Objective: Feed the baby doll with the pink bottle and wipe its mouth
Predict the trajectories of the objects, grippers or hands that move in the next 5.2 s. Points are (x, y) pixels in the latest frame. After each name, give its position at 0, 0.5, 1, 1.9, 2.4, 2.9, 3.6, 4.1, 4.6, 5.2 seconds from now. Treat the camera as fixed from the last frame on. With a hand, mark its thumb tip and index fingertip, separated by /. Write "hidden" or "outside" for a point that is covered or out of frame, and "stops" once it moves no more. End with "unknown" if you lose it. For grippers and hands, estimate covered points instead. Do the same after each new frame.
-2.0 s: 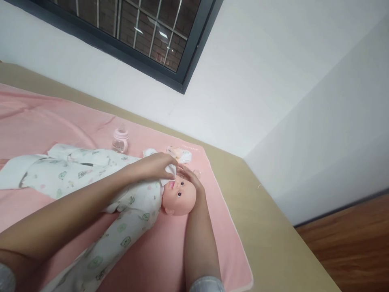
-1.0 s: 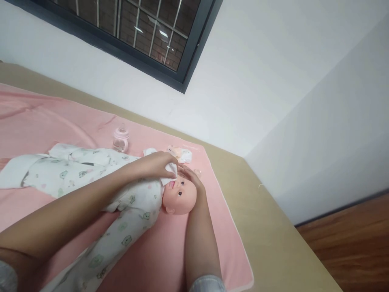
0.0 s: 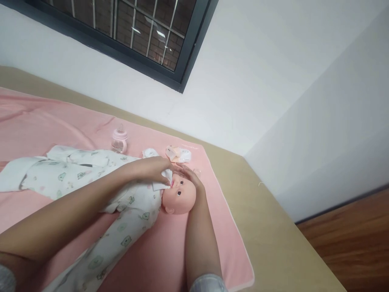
folded white wipe: (165, 178) (166, 174) (168, 173) (171, 176) (171, 173) (164, 159) (185, 154) (178, 146) (176, 150) (176, 151)
left hand: (169, 184)/(168, 183) (169, 178)/(168, 179) (170, 177)/(169, 178) (174, 180)/(176, 180) (175, 176)/(175, 176) (169, 160)/(169, 163) (156, 135)/(153, 138) (139, 122)/(137, 127) (136, 122)/(132, 126) (123, 139)/(119, 126)
right hand: (183, 168)/(177, 165) (182, 169)/(177, 165) (183, 169)/(177, 165) (182, 168)/(177, 165) (184, 168)/(178, 166) (183, 168)/(174, 164) (193, 156)/(188, 158) (183, 150)/(181, 147) (179, 157)/(177, 153) (199, 167)/(199, 162)

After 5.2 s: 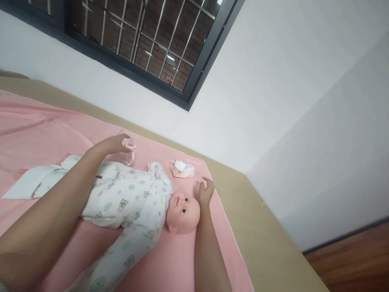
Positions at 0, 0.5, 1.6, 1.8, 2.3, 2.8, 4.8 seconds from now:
pink baby bottle: (128, 152) (129, 151) (130, 150) (134, 144) (175, 159) (180, 165) hidden
clear bottle cap: (200, 188) (200, 186) (200, 187) (201, 185) (210, 160) (192, 163) hidden
left hand: (132, 152)/(129, 139) (128, 157)/(128, 145) (131, 155)/(131, 147) (137, 150)/(136, 140) (174, 168)/(181, 150) (177, 176)/(186, 157) unknown
right hand: (202, 184)/(202, 178) (197, 189)/(204, 180) (198, 189)/(205, 181) (197, 185)/(206, 179) (203, 162)/(214, 151) (177, 171)/(193, 149) unknown

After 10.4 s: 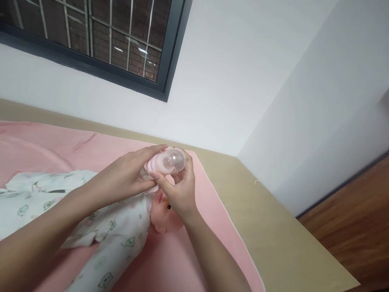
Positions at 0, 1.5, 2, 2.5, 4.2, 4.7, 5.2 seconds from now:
baby doll in white pajamas: (94, 221) (94, 221) (94, 221) (94, 221) (103, 223) (97, 213) (91, 206)
pink baby bottle: (156, 166) hidden (96, 157) (103, 157) (103, 157) (103, 157) (97, 157)
clear bottle cap: (175, 160) (193, 179) stops
right hand: (153, 174)/(172, 150) (186, 178)/(199, 172) (191, 175)/(199, 172) (192, 174)/(194, 169) (128, 174)/(133, 177) unknown

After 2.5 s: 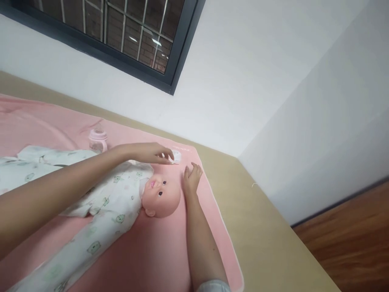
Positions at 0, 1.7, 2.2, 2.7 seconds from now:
baby doll in white pajamas: (100, 195) (94, 196) (89, 190) (85, 184)
left hand: (171, 164)/(172, 163) (184, 169)/(178, 184) (157, 143)/(155, 143) (101, 141)/(95, 120)
right hand: (188, 167)/(191, 163) (126, 159)/(131, 163) unknown

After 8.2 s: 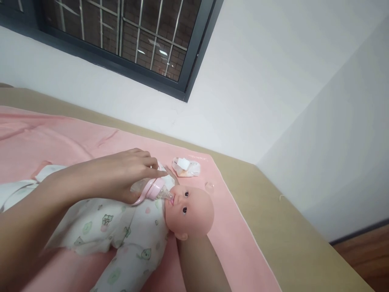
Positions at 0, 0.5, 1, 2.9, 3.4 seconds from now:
baby doll in white pajamas: hidden hidden (104, 211) (122, 225) (122, 230)
pink baby bottle: (148, 188) (148, 188) (143, 157) (130, 158) (130, 158)
left hand: (137, 187)/(164, 182) (137, 187)/(162, 182) (139, 161)/(158, 147) (207, 188)/(201, 196) (210, 191)/(202, 191)

